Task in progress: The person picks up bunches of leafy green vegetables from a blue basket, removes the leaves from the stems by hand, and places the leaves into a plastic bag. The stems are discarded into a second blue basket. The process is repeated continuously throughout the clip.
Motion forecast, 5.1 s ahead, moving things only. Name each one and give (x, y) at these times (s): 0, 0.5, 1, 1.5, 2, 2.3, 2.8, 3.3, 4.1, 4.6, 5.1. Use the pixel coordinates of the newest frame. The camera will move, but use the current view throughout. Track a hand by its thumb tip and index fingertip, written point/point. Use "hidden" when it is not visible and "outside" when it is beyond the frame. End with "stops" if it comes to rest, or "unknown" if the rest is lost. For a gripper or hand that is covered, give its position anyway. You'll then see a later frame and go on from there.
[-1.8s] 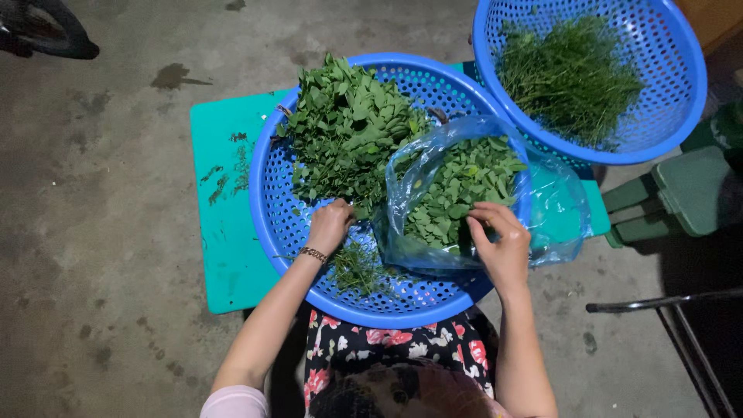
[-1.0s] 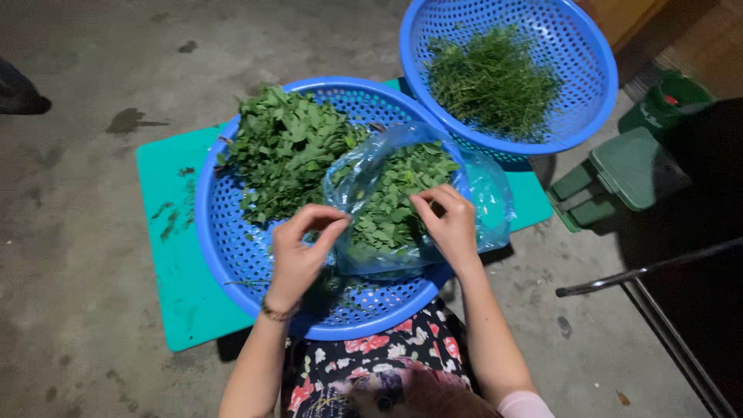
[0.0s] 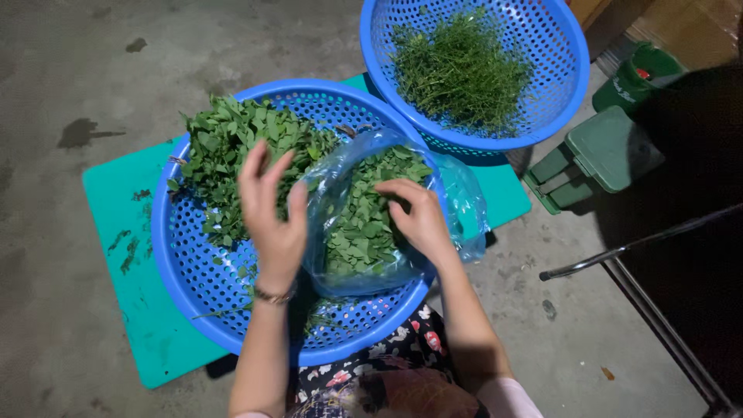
leafy green sprig: hidden hidden (257, 192) (230, 161) (245, 157) (229, 142) (371, 188) (308, 174) (356, 205) (319, 186) (350, 179)
left hand: (300, 184)/(289, 157) (198, 251)/(193, 242) (244, 215)/(239, 212) (205, 218)/(206, 212) (212, 213)/(214, 204) (218, 207)/(219, 198) (304, 227)/(300, 221) (275, 228)/(284, 225) (289, 232)/(293, 229) (260, 236)/(270, 235) (286, 232)/(299, 232)
right hand: (393, 205)/(382, 189) (386, 224)/(373, 196) (376, 229)/(375, 210) (375, 223)/(372, 213) (374, 223)/(371, 214) (362, 221)/(360, 210) (323, 228)/(324, 219) (373, 216)/(369, 196) (384, 219)/(376, 201) (391, 210)/(389, 192) (343, 216)/(346, 198)

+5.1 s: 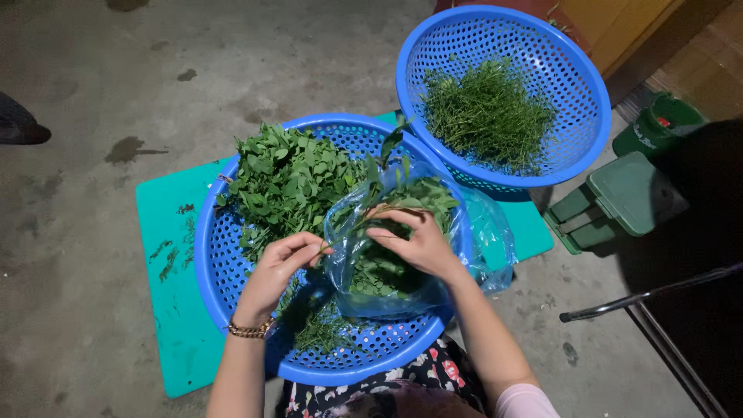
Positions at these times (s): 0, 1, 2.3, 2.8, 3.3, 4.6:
leafy green sprig: (381, 203) (354, 202) (390, 263) (378, 262) (347, 243) (263, 244)
left hand: (318, 248)/(329, 250) (324, 230)/(322, 227) (337, 267)/(335, 261) (322, 262)/(317, 257) (300, 261)/(296, 257) (259, 268)/(254, 265)
right hand: (373, 237)/(376, 220) (386, 243)/(388, 236) (411, 227)/(407, 214) (397, 244)/(396, 241) (422, 219)/(426, 225) (418, 215)/(416, 213)

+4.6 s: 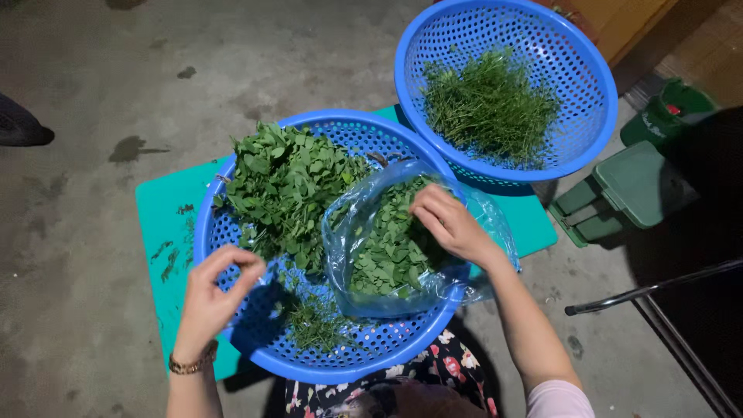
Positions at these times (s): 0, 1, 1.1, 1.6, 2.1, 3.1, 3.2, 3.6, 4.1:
bundle of stripped green stems: (315, 324) (315, 324) (317, 318) (315, 327) (292, 323) (306, 314) (306, 310) (319, 312) (352, 305)
left hand: (259, 270)/(253, 267) (326, 353)/(323, 280) (327, 342)/(319, 277) (305, 318)/(306, 315) (301, 339)/(300, 293) (221, 303)/(223, 292) (237, 295)/(239, 283) (270, 267)/(267, 263) (260, 254)/(263, 252)
right hand: (419, 214)/(417, 212) (414, 243)/(411, 237) (415, 248)/(412, 241) (384, 281)/(378, 272) (304, 348)/(298, 282) (326, 319)/(320, 310) (329, 317)/(321, 305) (341, 319)/(330, 301) (371, 314)/(360, 292)

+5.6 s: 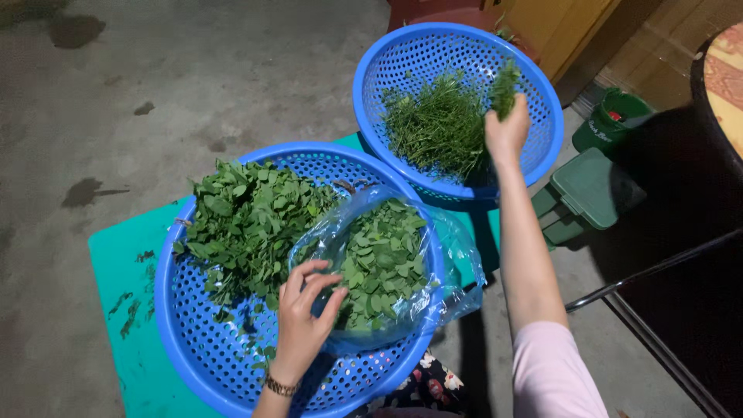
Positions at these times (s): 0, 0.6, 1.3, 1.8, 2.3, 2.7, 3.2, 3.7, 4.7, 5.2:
bundle of stripped green stems: (504, 93) (454, 114) hidden hidden hidden hidden hidden hidden hidden hidden
left hand: (344, 293)/(337, 281) (342, 291)/(340, 280) (256, 319)/(252, 309) (227, 342)/(227, 332) (240, 324)/(224, 316) (225, 318)/(226, 310) (231, 310)/(231, 306) (224, 341)/(219, 334) (242, 322)/(239, 298) (219, 368)/(220, 361)
right hand: (488, 108)/(509, 90) (434, 144)/(446, 115) (456, 189)/(457, 185) (325, 365)/(322, 359) (332, 368)/(329, 360) (334, 368)/(330, 360) (347, 359)/(344, 354) (330, 392)/(326, 388) (315, 386)/(310, 362) (307, 372)/(299, 359)

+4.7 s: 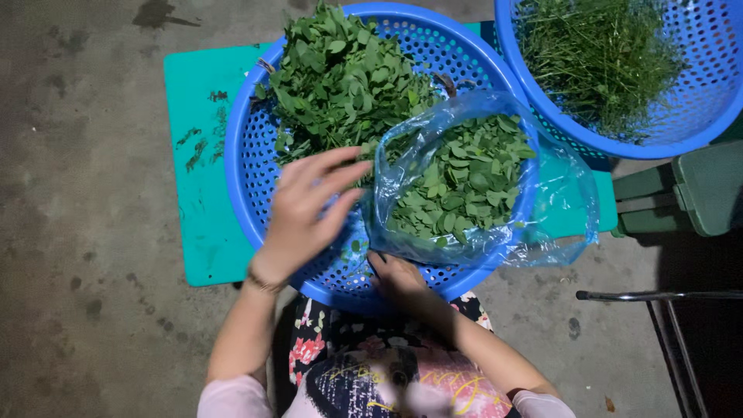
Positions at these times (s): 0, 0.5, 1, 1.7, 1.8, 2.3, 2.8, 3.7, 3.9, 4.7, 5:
pinch of leaf and stem scraps: (355, 255) (355, 255) (355, 255) hidden hidden hidden (361, 273) (672, 45) (694, 13) (673, 5) hidden
left hand: (355, 194)/(362, 167) (298, 231)/(299, 225) (339, 231)/(340, 231) (269, 203)/(262, 203) (271, 204)/(265, 204) (273, 203)/(267, 203) (270, 208)/(264, 208) (440, 194)/(434, 186) (425, 198)/(443, 167) (454, 213)/(463, 194) (451, 215)/(461, 196)
right hand: (369, 278)/(370, 256) (365, 264)/(360, 250) (378, 276)/(377, 263) (303, 246)/(291, 214) (327, 267)/(309, 242) (388, 269)/(365, 264) (375, 271)/(368, 267) (651, 56)/(667, 44) (674, 23)/(688, 14) (645, 26)/(652, 5) (693, 17)/(697, 6)

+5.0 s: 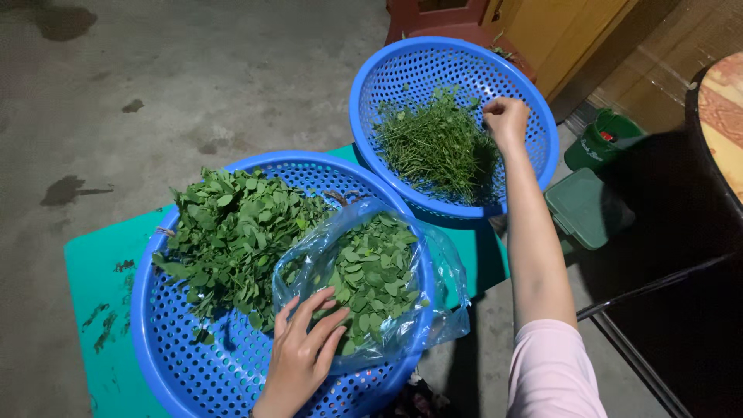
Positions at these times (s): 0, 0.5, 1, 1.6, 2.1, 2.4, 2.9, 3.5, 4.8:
leafy green sprig: hidden hidden hidden (226, 252) (213, 265) (213, 286) (292, 339) (265, 361) (306, 343)
left hand: (341, 332)/(343, 313) (306, 351)/(307, 333) (164, 325)/(159, 314) (217, 252)/(213, 256) (158, 248)/(155, 247) (165, 244)/(159, 244) (257, 300)/(247, 297) (243, 290)/(247, 267) (285, 284)/(293, 275)
right hand: (484, 112)/(483, 105) (472, 132)/(476, 111) (421, 191)/(416, 177) (375, 338)/(366, 327) (368, 343)/(361, 335) (361, 344)/(354, 334) (256, 285)/(235, 267) (332, 231)/(321, 237) (309, 293)/(306, 290)

